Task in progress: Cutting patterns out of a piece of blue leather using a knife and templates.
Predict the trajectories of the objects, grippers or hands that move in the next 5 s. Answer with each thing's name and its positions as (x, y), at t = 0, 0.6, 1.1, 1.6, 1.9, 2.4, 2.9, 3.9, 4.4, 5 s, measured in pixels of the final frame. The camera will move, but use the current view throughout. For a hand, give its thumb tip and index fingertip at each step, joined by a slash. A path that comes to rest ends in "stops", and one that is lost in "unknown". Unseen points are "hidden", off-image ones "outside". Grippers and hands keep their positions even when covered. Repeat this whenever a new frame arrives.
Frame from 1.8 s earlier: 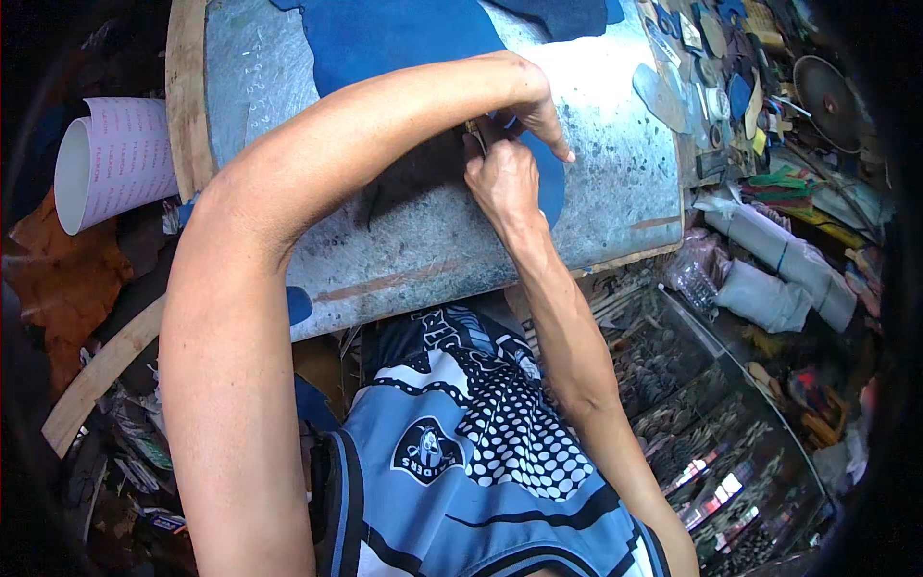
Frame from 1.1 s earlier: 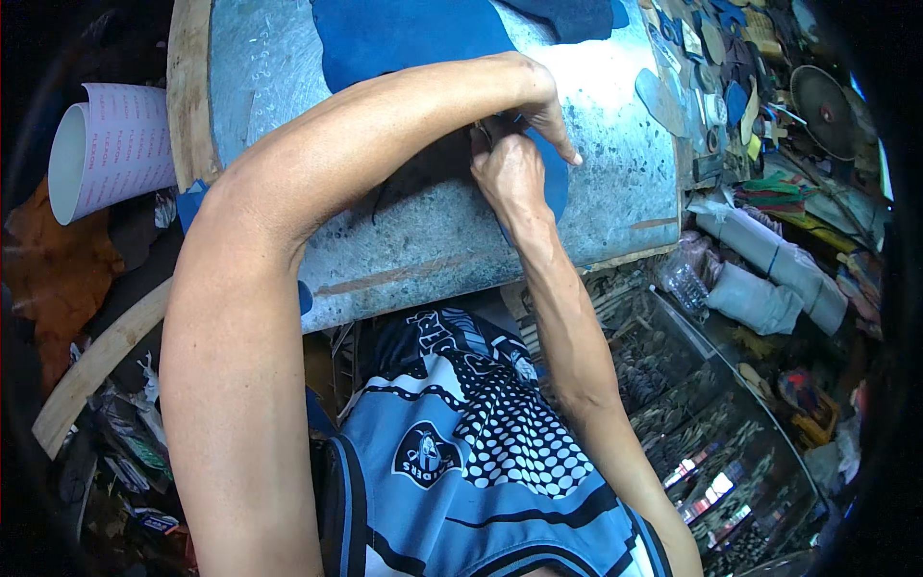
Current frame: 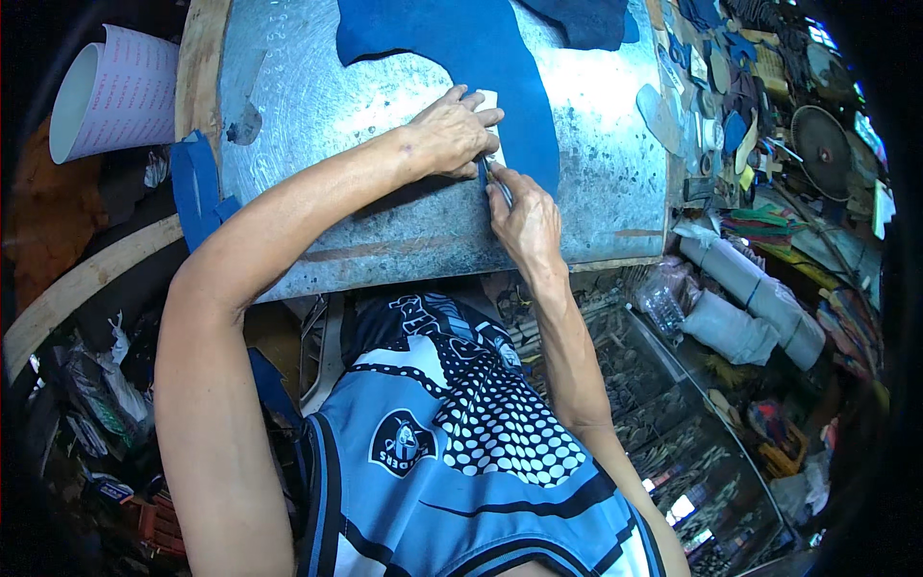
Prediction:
cutting knife with brass collar: (498, 185) (514, 227) (515, 231) (524, 278) (521, 251) (455, 265) (525, 106) (500, 100) (509, 102) (518, 104)
curved template, cream on one side and metallic on the other: (492, 141) (498, 162) (504, 166) stops
left hand: (469, 170)/(484, 147) (475, 175)/(489, 149) (491, 217)/(504, 195) (490, 212)/(504, 195) (489, 210)/(503, 193) (494, 189)/(500, 170) (484, 173)/(487, 140) (484, 171)/(485, 137) stops
right hand: (498, 186)/(499, 166) (514, 228)/(513, 209) (517, 237)/(517, 217) (526, 287)/(526, 264) (519, 269)/(513, 236) (465, 279)/(453, 248) (538, 115)/(528, 96) (514, 103)/(497, 90) (525, 107)/(507, 96) (533, 108)/(517, 95)

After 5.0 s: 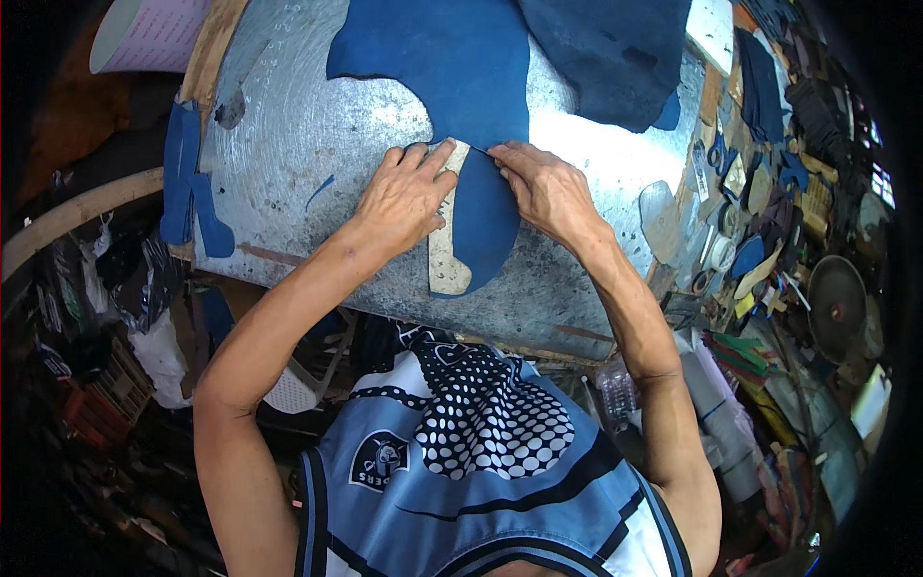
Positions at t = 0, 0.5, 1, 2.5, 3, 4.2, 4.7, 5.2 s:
cutting knife with brass collar: (496, 160) (480, 179) (473, 181) (467, 295) (477, 281) (477, 310) (478, 313) (484, 338)
left hand: (433, 221)/(448, 180) (438, 233)/(460, 168) (440, 228)/(461, 165) (441, 236)/(459, 159) (440, 235)/(456, 157) (439, 235)/(455, 157) (449, 238)/(466, 161) (444, 250)/(444, 216)
right hand: (511, 169)/(500, 149) (480, 186)/(492, 167) (472, 182)/(487, 165) (463, 290)/(471, 272) (484, 285)/(483, 266) (476, 314)/(485, 293) (474, 317)/(487, 299) (479, 342)/(483, 321)

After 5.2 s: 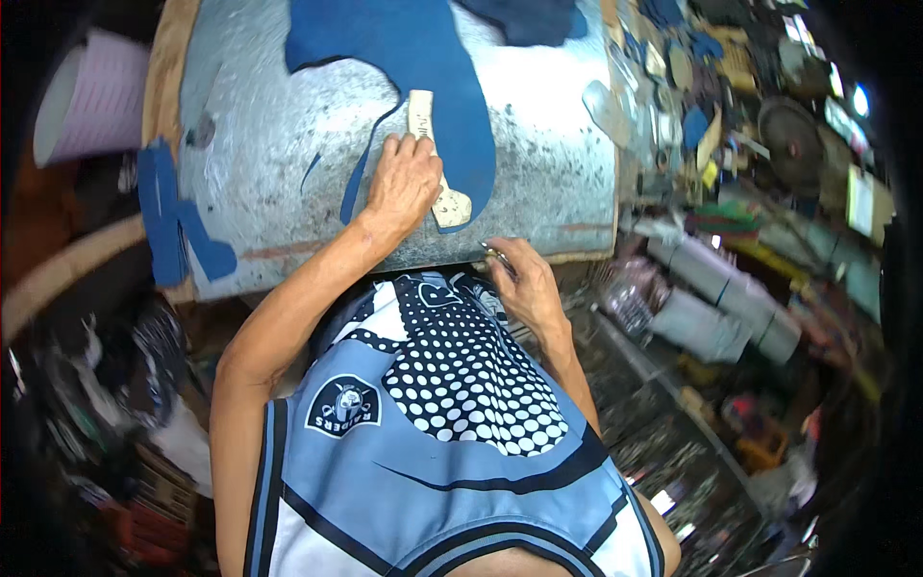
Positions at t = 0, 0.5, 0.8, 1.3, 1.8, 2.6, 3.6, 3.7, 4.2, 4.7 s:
cutting knife with brass collar: (499, 258) (463, 221) (453, 221) (475, 219) (484, 211) (477, 192) (496, 155) (502, 151) (443, 54) (468, 51)
curved template, cream on one side and metallic on the other: (436, 167) (436, 167) (436, 167) (436, 167) (436, 167) (436, 167) (407, 145) (408, 134) (415, 211) (169, 192)
large blue leather hide: (389, 33) (389, 33) (389, 33) (389, 33) (389, 33) (389, 33) (389, 33) (389, 33) (353, 5) outside
curved blue leather cutout: hidden hidden hidden hidden hidden hidden (399, 114) (400, 126) (408, 190) (158, 190)
left hand: (434, 196)/(424, 165) (428, 203)/(420, 154) (427, 202)/(418, 149) (428, 206)/(415, 150) (442, 205)/(419, 153) (442, 205)/(418, 156) (395, 167)/(390, 151) (379, 158)/(379, 142) (385, 232)/(386, 213) (168, 243)/(163, 221)
right hand: (496, 264)/(492, 243) (470, 224)/(455, 215) (468, 225)/(454, 215) (484, 219)/(468, 209) (492, 214)/(478, 207) (490, 187)/(474, 189) (491, 129)/(484, 135) (489, 127)/(489, 139) (429, 53)/(445, 67) (450, 46)/(465, 59)

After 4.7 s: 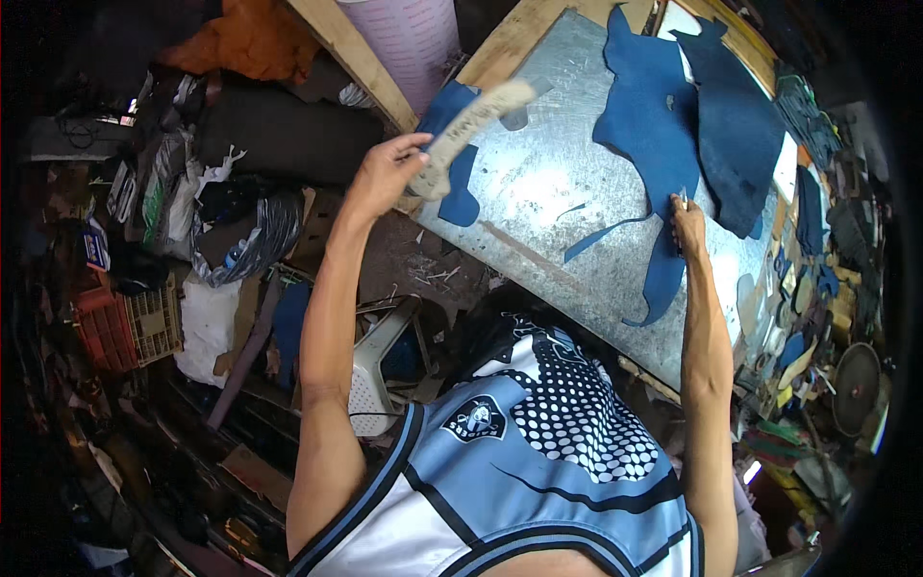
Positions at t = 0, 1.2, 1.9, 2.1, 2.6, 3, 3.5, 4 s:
cutting knife with brass collar: (681, 205) (665, 312) (659, 348) (652, 341) (680, 365) (682, 376) (696, 368) (699, 408)
curved template, cream on one side and metallic on the other: (459, 133) (401, 130) (493, 158) (668, 292) (703, 323) (703, 338) (715, 322) (728, 355)
large blue leather hide: (649, 123) (643, 150) (643, 150) (643, 150) (641, 162) (634, 182) (641, 178) (641, 187)
curved blue leather cutout: (441, 123) (416, 137) (437, 138) stops
left hand: (426, 162)/(430, 145) (392, 179)/(370, 138) (472, 206)/(465, 192) (625, 320)/(624, 314) (637, 204)/(616, 204) (635, 252)/(618, 251) (662, 233)/(663, 204) (650, 374)/(663, 337)
right hand: (673, 194)/(675, 209) (664, 297)/(653, 310) (657, 326)/(648, 327) (640, 330)/(635, 323) (671, 352)/(669, 351) (674, 364)/(674, 360) (689, 356)/(690, 351) (716, 383)/(713, 379)

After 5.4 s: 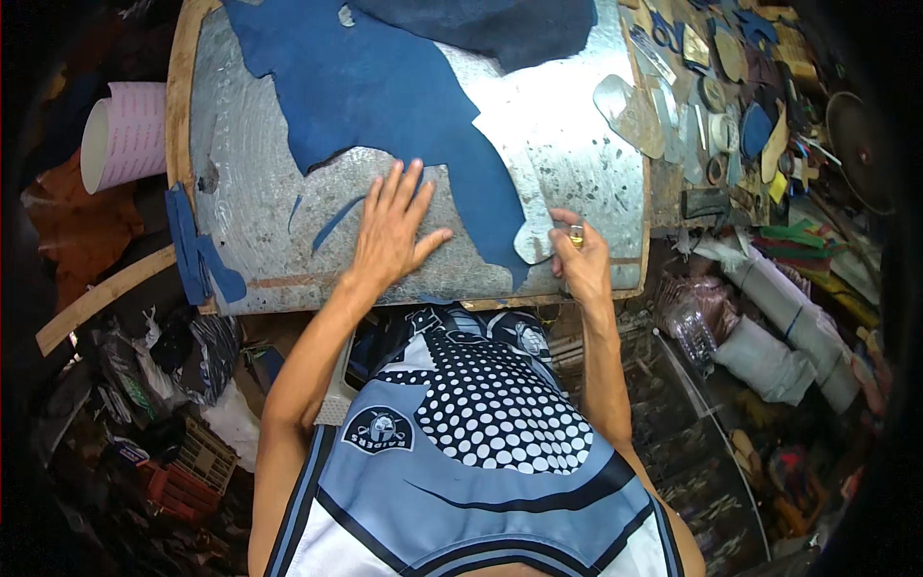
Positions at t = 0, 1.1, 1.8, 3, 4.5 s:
cutting knife with brass collar: (575, 238) (532, 230) (542, 232) (541, 239) (523, 253)
curved template, cream on one side and metallic on the other: (522, 180) (476, 178) (499, 181) (502, 182) (495, 175)
left hand: (445, 229)/(428, 181) (441, 239)/(424, 205) (455, 186)/(431, 136) (479, 183)/(459, 122) (473, 194)/(459, 134)
right hand: (549, 233)/(548, 215) (516, 227)/(517, 209) (524, 232)/(523, 203) (525, 237)/(524, 210) (513, 254)/(509, 214)

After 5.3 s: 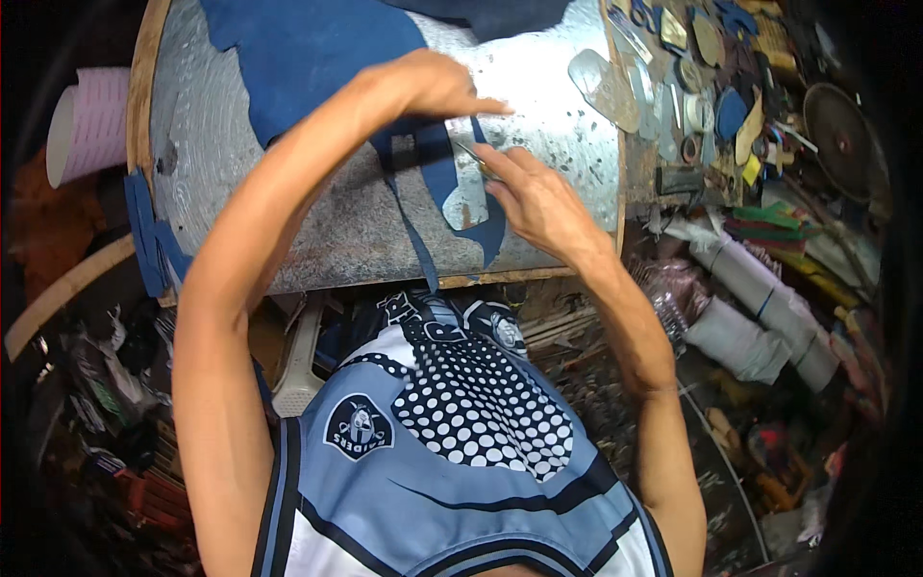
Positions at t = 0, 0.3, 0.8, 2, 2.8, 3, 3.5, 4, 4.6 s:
cutting knife with brass collar: (482, 164) (449, 106) (448, 102) (477, 175) (481, 219) (472, 212) (461, 224) (460, 243) (479, 245)
curved template, cream on one side and metallic on the other: (466, 162) (436, 169) stops
left hand: (492, 123)/(459, 104) (555, 110)/(505, 88) (555, 121)/(515, 92) (449, 169)/(471, 132) (461, 172)/(484, 132) (476, 169)/(489, 127) (479, 170)/(487, 127) (480, 170)/(490, 127) (473, 195)/(477, 132)
right hand: (501, 178)/(489, 150) (456, 117)/(453, 101) (450, 112)/(449, 96) (477, 176)/(478, 157) (476, 218)/(485, 199) (465, 215)/(479, 200) (454, 222)/(475, 207) (454, 238)/(484, 210) (471, 244)/(478, 217)

